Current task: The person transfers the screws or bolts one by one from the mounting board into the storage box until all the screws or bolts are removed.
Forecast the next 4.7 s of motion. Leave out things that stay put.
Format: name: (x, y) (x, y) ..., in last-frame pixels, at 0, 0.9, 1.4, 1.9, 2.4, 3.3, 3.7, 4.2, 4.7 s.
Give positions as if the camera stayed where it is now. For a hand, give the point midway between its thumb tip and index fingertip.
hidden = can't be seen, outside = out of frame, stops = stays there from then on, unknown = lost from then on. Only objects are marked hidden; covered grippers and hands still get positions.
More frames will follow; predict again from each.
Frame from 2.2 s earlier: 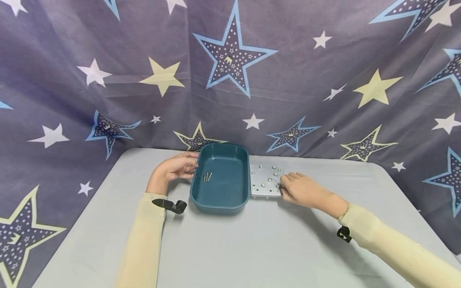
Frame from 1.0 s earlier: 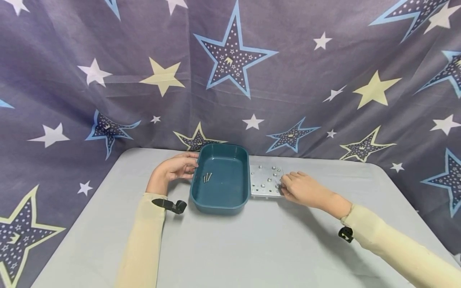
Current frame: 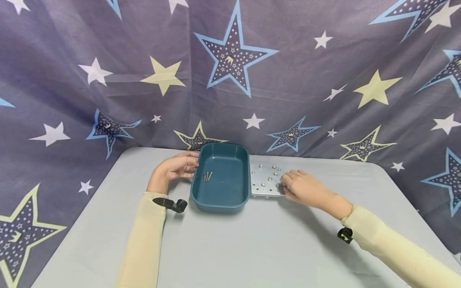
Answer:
small metal screw: hidden hidden hidden (271, 171) (259, 161) (237, 151) (233, 152) (221, 151) (214, 152)
right hand: (280, 186) (278, 183) (276, 180) (268, 167) (256, 157) (235, 147) (229, 147) (218, 148) (210, 147)

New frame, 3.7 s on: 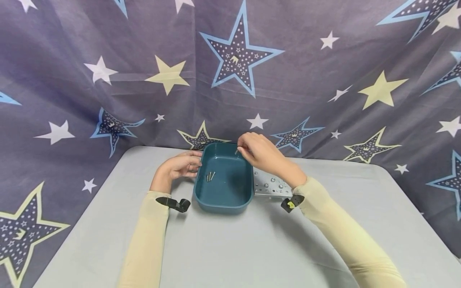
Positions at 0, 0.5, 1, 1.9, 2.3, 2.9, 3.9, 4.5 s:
small metal screw: (236, 152) (225, 151) (217, 152) (216, 161) (216, 169) (216, 175) stops
right hand: (233, 147) (221, 148) (213, 147) (211, 156) (211, 162) (210, 169) stops

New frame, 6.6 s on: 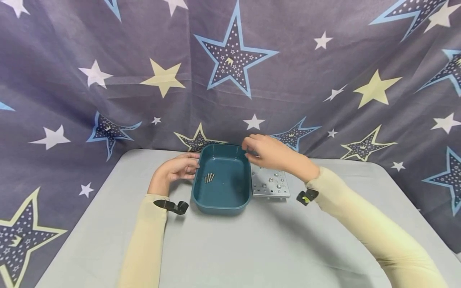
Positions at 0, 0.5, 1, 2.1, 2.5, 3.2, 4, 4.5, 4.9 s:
right hand: (240, 153) (263, 161) (268, 173) (267, 182) stops

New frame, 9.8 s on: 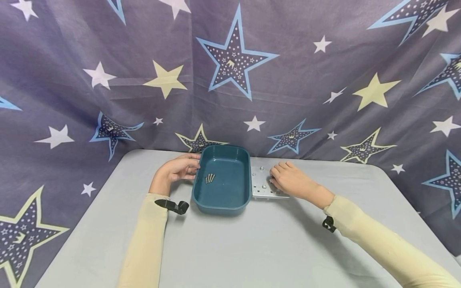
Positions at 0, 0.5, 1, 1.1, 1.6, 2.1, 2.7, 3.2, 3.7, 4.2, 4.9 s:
small metal screw: (272, 180) (272, 180) (272, 180) (272, 180) hidden hidden hidden (268, 174) (262, 164) (252, 156) (242, 150)
right hand: (266, 177) (266, 178) (267, 178) (267, 177) (267, 178) (265, 176) (264, 175) (262, 171) (257, 160) (249, 152) (239, 146)

